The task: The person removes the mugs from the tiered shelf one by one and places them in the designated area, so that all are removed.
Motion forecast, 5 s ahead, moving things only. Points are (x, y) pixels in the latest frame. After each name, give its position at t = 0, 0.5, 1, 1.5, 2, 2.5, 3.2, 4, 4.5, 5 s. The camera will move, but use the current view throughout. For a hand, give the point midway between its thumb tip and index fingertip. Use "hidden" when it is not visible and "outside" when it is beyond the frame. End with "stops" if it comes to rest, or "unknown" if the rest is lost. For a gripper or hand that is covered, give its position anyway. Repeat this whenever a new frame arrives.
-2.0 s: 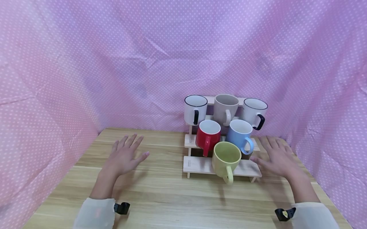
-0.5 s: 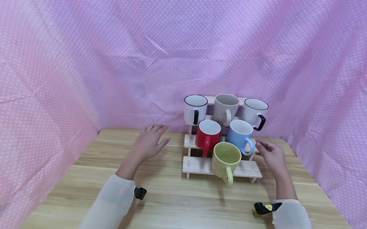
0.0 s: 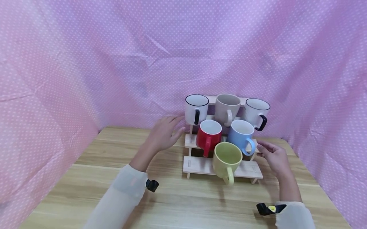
white mug with black rim and handle: (197, 109) (197, 109) (197, 109) (197, 109) (197, 109) (196, 109) (178, 108) (151, 116) (143, 122) (135, 126)
left hand: (183, 123) (192, 117) (197, 114) (199, 113) (198, 113) (195, 112) (174, 112) (147, 121) (138, 127) (129, 131)

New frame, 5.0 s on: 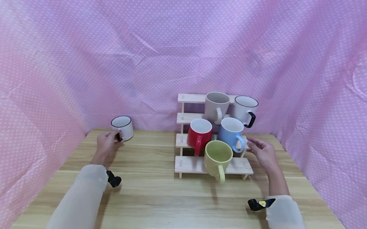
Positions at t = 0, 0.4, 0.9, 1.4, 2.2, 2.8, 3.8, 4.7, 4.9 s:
left hand: (118, 133) (113, 133) (113, 134) (105, 128) (130, 112) (160, 109) (209, 123) (220, 119) (220, 117)

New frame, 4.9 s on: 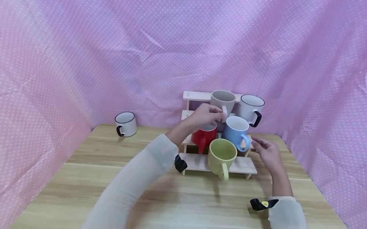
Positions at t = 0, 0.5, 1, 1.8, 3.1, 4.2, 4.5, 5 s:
gray-beige mug: (222, 105) (222, 105) (222, 105) (223, 105) (190, 84) (152, 97) (151, 105) (150, 116)
left hand: (225, 116) (228, 116) (227, 112) (222, 110) (187, 91) (148, 102) (147, 110) (144, 122)

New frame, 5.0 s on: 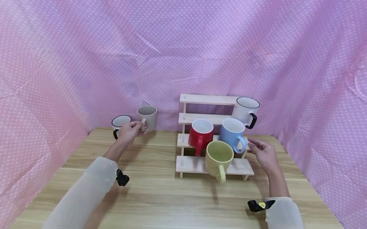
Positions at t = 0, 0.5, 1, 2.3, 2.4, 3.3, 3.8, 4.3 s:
gray-beige mug: (147, 118) (145, 125) (142, 126) stops
left hand: (141, 125) (139, 132) (136, 133) (135, 134) (135, 134) (134, 113) (148, 107) (169, 106)

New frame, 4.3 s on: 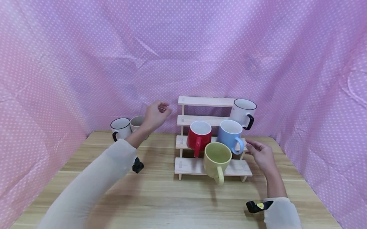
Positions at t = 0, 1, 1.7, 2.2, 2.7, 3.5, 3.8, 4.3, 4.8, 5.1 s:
left hand: (168, 108) (211, 112) (235, 117) (248, 122) (252, 122) (252, 123) (253, 123) (254, 124) (254, 121) (255, 119)

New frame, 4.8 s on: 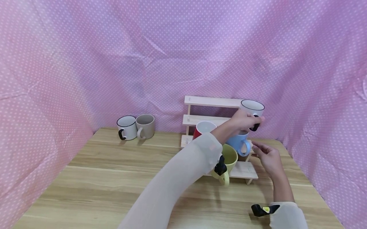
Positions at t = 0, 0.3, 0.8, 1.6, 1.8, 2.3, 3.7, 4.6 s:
white mug with black rim and handle: (251, 113) (251, 113) (251, 113) (256, 107) (253, 103) (238, 97) (173, 88) (164, 108)
left hand: (262, 123) (263, 121) (262, 121) (259, 116) (255, 113) (239, 106) (169, 97) (159, 117)

